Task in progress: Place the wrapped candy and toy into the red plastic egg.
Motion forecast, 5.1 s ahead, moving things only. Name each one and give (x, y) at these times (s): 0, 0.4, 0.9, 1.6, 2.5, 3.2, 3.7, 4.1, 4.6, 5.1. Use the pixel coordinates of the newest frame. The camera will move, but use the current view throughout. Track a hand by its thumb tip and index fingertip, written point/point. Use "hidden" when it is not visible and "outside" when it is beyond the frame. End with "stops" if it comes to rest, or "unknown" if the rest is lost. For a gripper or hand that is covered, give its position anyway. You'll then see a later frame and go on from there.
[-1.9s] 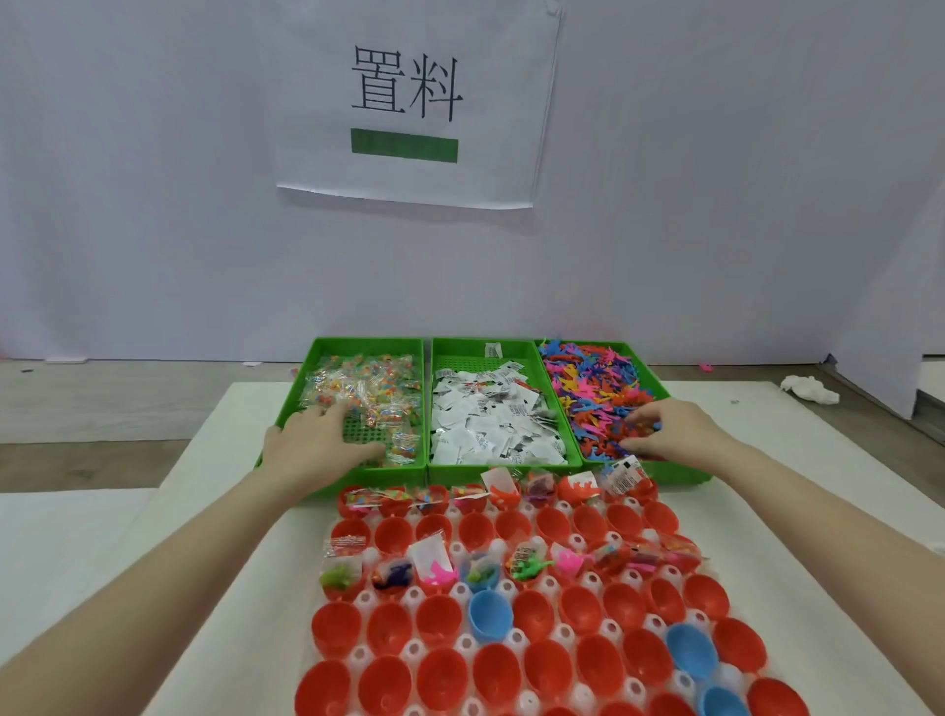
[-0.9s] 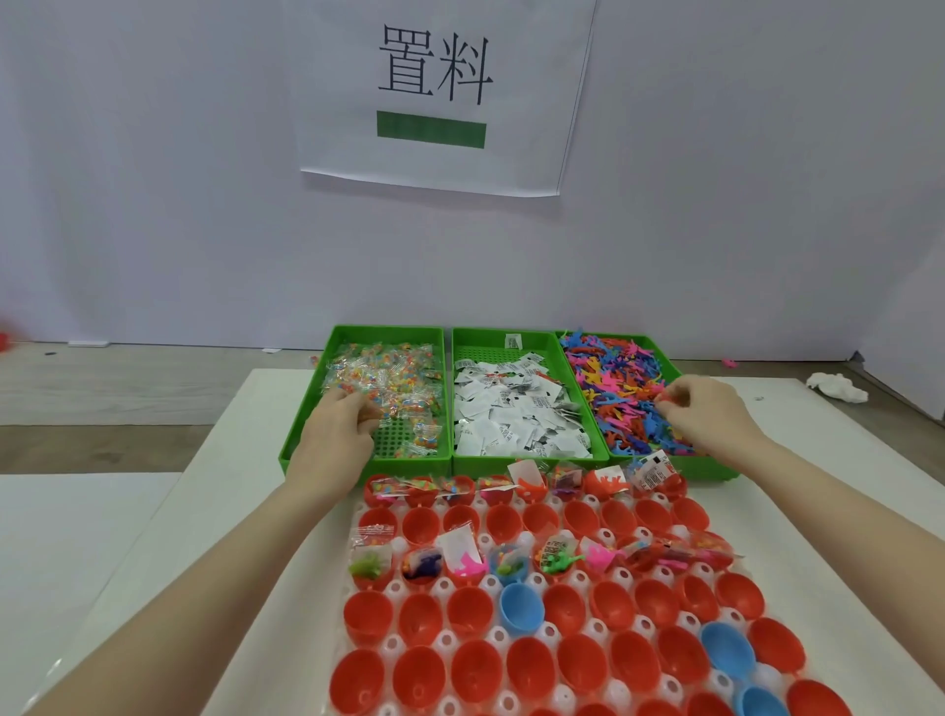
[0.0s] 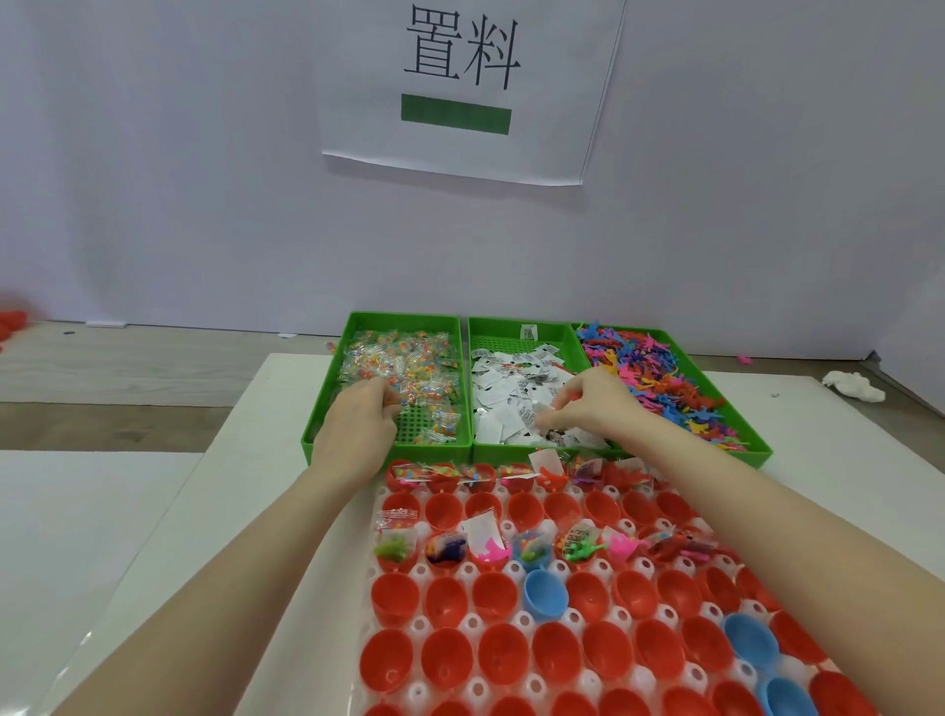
white paper slip: hidden (558, 384) (569, 390) (520, 436) (512, 486) (458, 530) (402, 571) (376, 633) hidden hidden
small orange-red plastic toy: hidden hidden hidden (595, 404) (579, 459) (477, 556) (433, 601) hidden hidden hidden
left hand: (390, 396)/(394, 399) (389, 396)/(394, 396) (390, 396)/(392, 398) (508, 417)/(521, 402) (532, 506)/(507, 471) (474, 598)/(491, 549) (410, 627)/(403, 594) (392, 715)/(367, 656) (401, 690)/(379, 664) (402, 687)/(402, 697)
right hand: (529, 420)/(552, 422) (542, 386)/(560, 400) (571, 381)/(596, 417) (524, 437)/(538, 447) (600, 500)/(571, 461) (473, 535)/(450, 492) (401, 577)/(402, 563) (381, 615)/(389, 610) (374, 628)/(361, 629) (371, 630)/(348, 622)

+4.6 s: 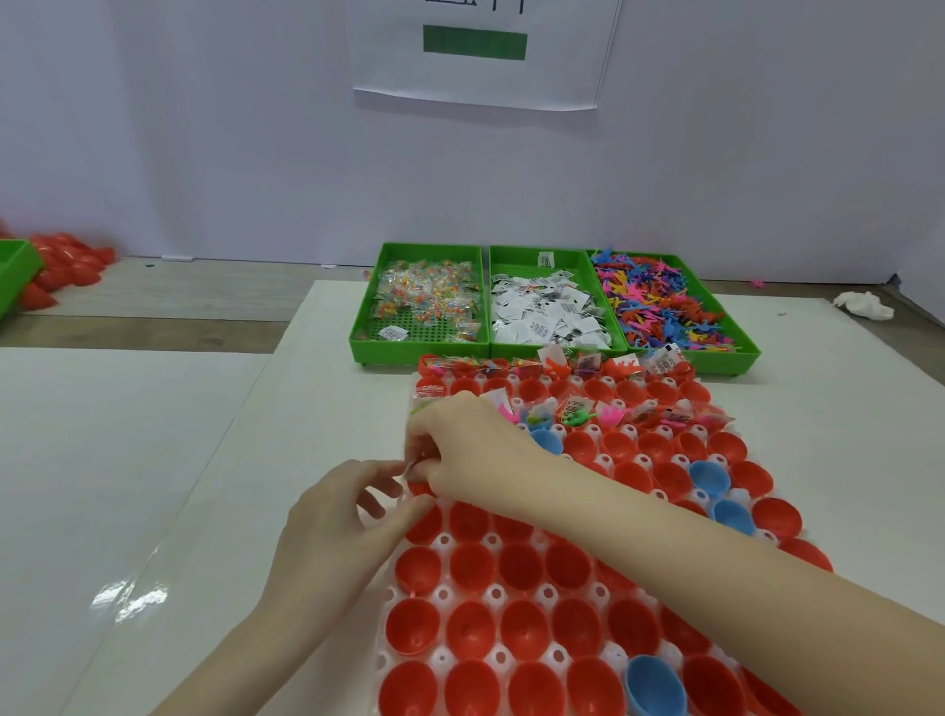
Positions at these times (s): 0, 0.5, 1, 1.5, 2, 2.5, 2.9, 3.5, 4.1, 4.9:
clear-wrapped candy: hidden hidden hidden hidden hidden (407, 300) (409, 297) (461, 328) (471, 331) (456, 404)
white paper slip: hidden hidden hidden hidden hidden hidden hidden (543, 337) (531, 273) (482, 417)
small red plastic toy: hidden hidden hidden hidden hidden (684, 302) (578, 288) hidden hidden hidden
left hand: (433, 491)/(417, 469) (434, 489)/(434, 491) (427, 450)/(399, 460) (447, 308)/(436, 302) (457, 327)/(440, 325) (421, 302)/(419, 305) (412, 287)/(396, 272) (464, 322)/(463, 298) (477, 329)/(462, 310) (487, 409)/(463, 386)
right hand: (413, 455)/(403, 458) (411, 455)/(394, 453) (475, 369)/(480, 368) (664, 344)/(678, 337) (674, 345)/(687, 345) (706, 301)/(694, 306) (587, 287)/(584, 295) (551, 338)/(544, 327) (531, 274)/(534, 269) (521, 371)/(490, 305)

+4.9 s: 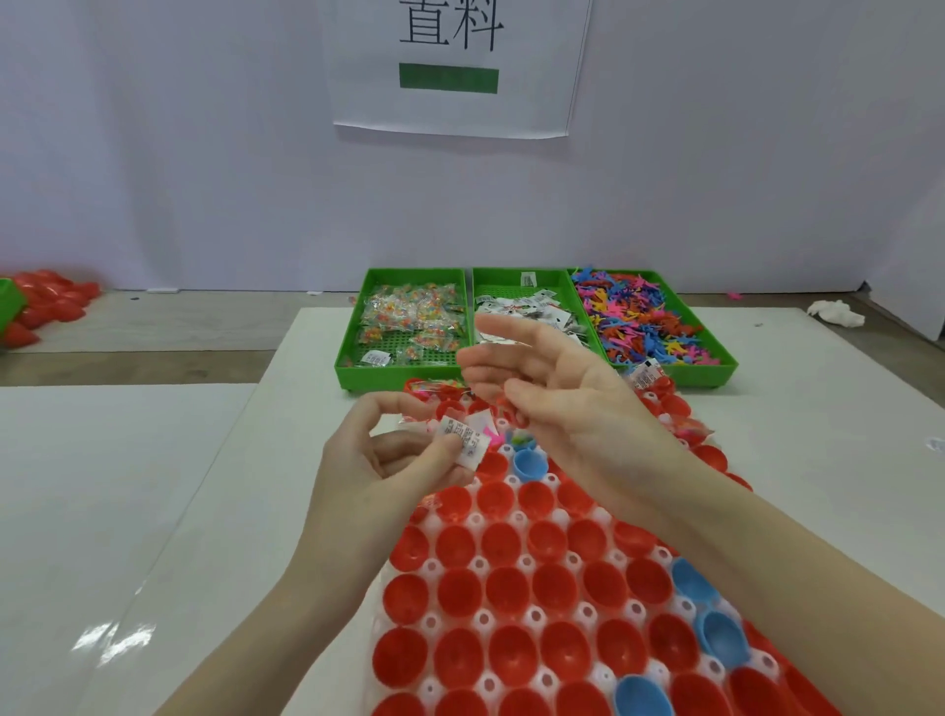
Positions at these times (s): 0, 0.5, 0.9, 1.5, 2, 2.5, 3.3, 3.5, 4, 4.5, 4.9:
clear-wrapped candy: (437, 430) hidden hidden hidden hidden (455, 498) stops
white paper slip: (464, 441) (490, 464) (447, 434) (453, 464) (456, 483) stops
small red plastic toy: hidden (447, 412) (434, 400) (451, 496) (453, 500) stops
clear-wrapped candy: hidden hidden hidden hidden hidden hidden hidden hidden (397, 345) (397, 344) (390, 311)
white paper slip: hidden hidden hidden hidden hidden hidden hidden hidden hidden (572, 358) (545, 283)
left hand: (466, 434)/(442, 413) (478, 455)/(453, 413) (447, 425)/(445, 393) (447, 511)/(439, 482) (434, 488)/(438, 481) (373, 364)/(379, 379) (420, 357)/(405, 334) (403, 350)/(403, 341) (401, 338)/(405, 336) (401, 337)/(405, 334) (398, 309)/(392, 297)
right hand: (499, 395)/(464, 333) (448, 423)/(434, 390) (429, 406)/(426, 404) (476, 478)/(446, 485) (440, 494)/(431, 466) (595, 294)/(594, 299) (663, 305)/(672, 343) (662, 299)/(663, 326) (592, 306)/(583, 318) (569, 347)/(581, 346) (539, 277)/(542, 287)

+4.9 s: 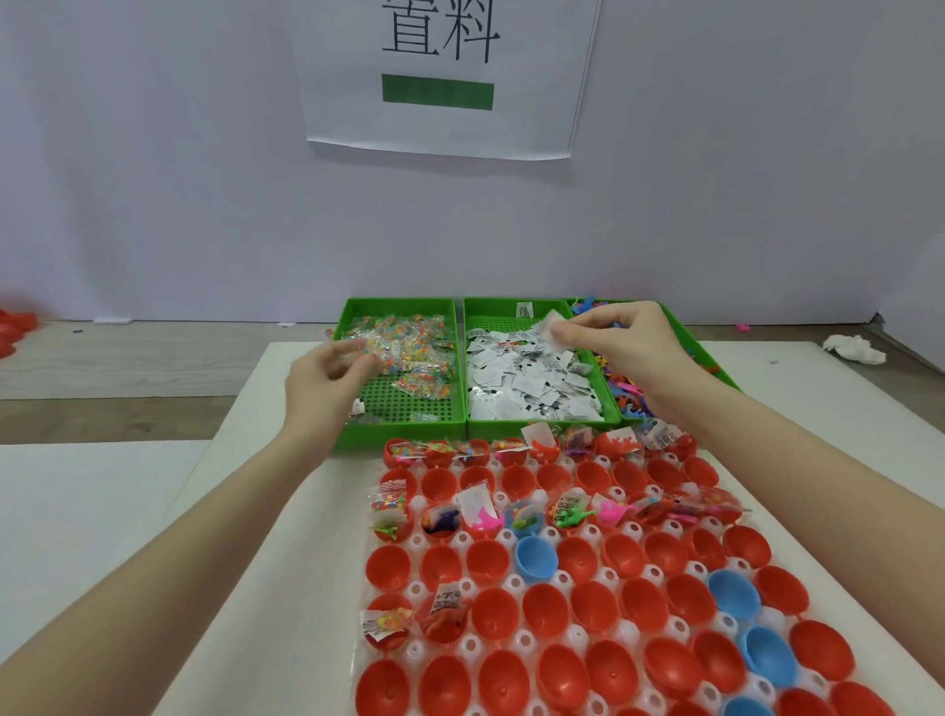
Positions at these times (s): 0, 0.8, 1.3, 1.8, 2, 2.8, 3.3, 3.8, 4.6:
clear-wrapped candy: (369, 356) (436, 435) (523, 537) hidden hidden hidden hidden hidden (500, 616)
white paper slip: (551, 331) (491, 470) (508, 488) (499, 495) (497, 497) (481, 589) (490, 597) (498, 606) (499, 605)
small blue plastic toy: hidden (569, 469) (582, 454) (518, 511) (507, 509) (498, 595) (500, 610) (502, 627) (507, 628)
left hand: (378, 354)/(371, 339) (499, 492)/(528, 485) (510, 487)/(549, 530) (503, 524)/(553, 494) (499, 527)/(554, 507) (464, 618)/(456, 609) (460, 620)/(450, 632) (471, 626)/(469, 613) (412, 402)/(399, 425)
right hand: (544, 324)/(547, 335) (469, 482)/(483, 484) (520, 462)/(472, 414) (513, 491)/(510, 483) (499, 486)/(491, 482) (484, 593)/(490, 595) (489, 607)/(498, 620) (489, 618)/(482, 556) (672, 400)/(684, 405)

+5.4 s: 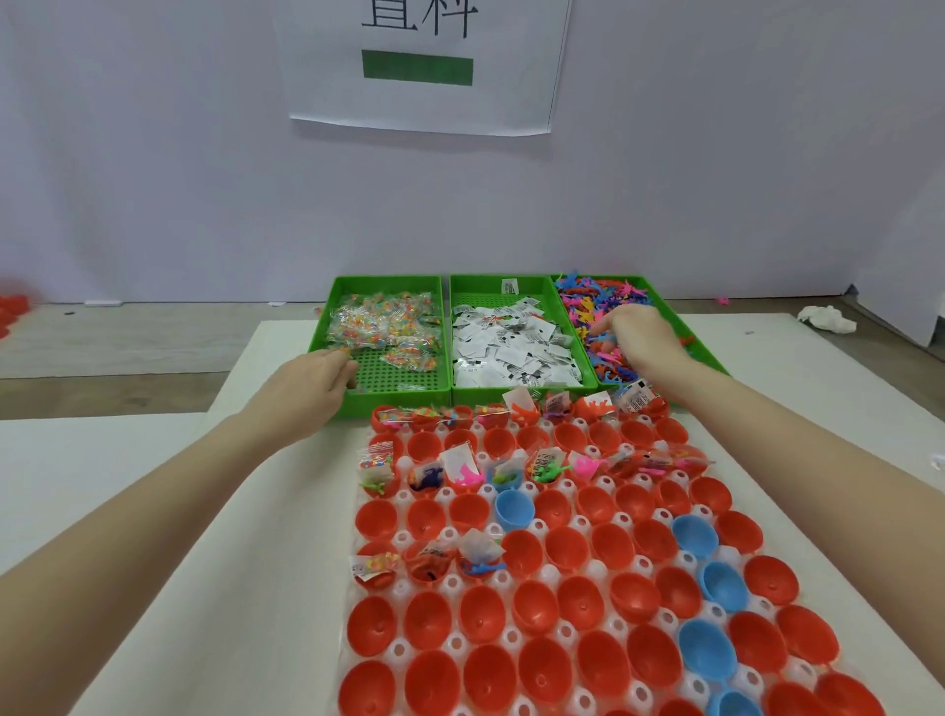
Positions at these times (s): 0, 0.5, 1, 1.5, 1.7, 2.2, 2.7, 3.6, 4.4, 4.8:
clear-wrapped candy: hidden hidden hidden (344, 350) (392, 375) hidden hidden hidden hidden (525, 557)
white paper slip: hidden hidden hidden (558, 326) (510, 339) (524, 460) (529, 464) (519, 493) (523, 530) (525, 544)
small blue plastic toy: hidden hidden hidden hidden hidden hidden (620, 448) (519, 484) (530, 542) (533, 564)
left hand: (351, 357)/(343, 379) (402, 325)/(374, 307) (383, 359)/(370, 358) (341, 338)/(356, 339) (398, 354)/(395, 344) (531, 464)/(555, 423) (551, 495)/(547, 427) (528, 514)/(544, 452) (506, 537)/(504, 543) (452, 415)/(443, 448)
right hand: (617, 322)/(587, 332) (571, 330)/(573, 339) (532, 378)/(576, 375) (556, 291)/(561, 317) (506, 298)/(505, 330) (503, 398)/(506, 430) (586, 375)/(532, 397) (507, 457)/(495, 428) (494, 539)/(495, 533) (516, 547)/(507, 497)

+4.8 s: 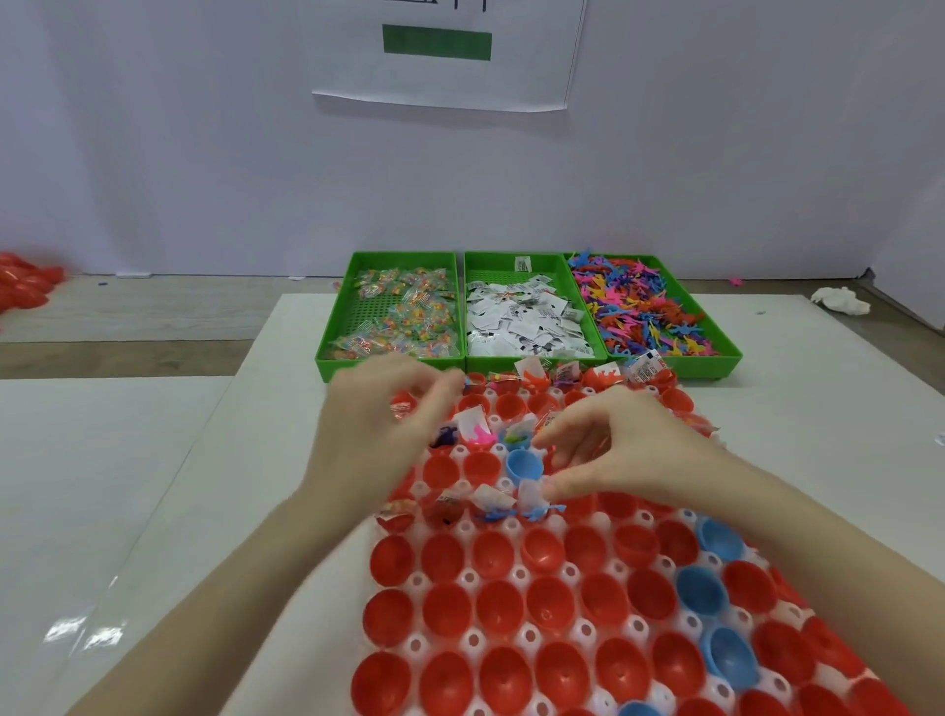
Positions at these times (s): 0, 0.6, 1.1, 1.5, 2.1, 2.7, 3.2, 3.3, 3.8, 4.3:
clear-wrapped candy: hidden hidden (370, 322) (395, 328) (458, 343) (524, 373) (535, 399) (548, 406) (549, 425) hidden
white paper slip: hidden hidden hidden hidden (557, 304) (563, 377) (564, 407) (580, 416) (578, 444) (604, 506)
small yellow plastic toy: hidden hidden hidden hidden hidden hidden (600, 379) (596, 392) (608, 428) (616, 500)
left hand: (468, 371)/(460, 403) (398, 337)/(385, 346) (384, 310)/(368, 299) (421, 319)/(393, 318) (468, 344)/(477, 327) (558, 381)/(554, 358) (555, 412)/(563, 398) (572, 419)/(581, 405) (568, 443)/(581, 425) (601, 502)/(622, 485)
right hand: (526, 496)/(519, 452) (667, 338)/(665, 343) (685, 285)/(682, 293) (572, 311)/(562, 318) (552, 278)/(552, 287) (533, 349)/(528, 359) (591, 378)/(585, 346) (583, 396)/(585, 364) (616, 424)/(602, 437) (569, 470)/(519, 393)

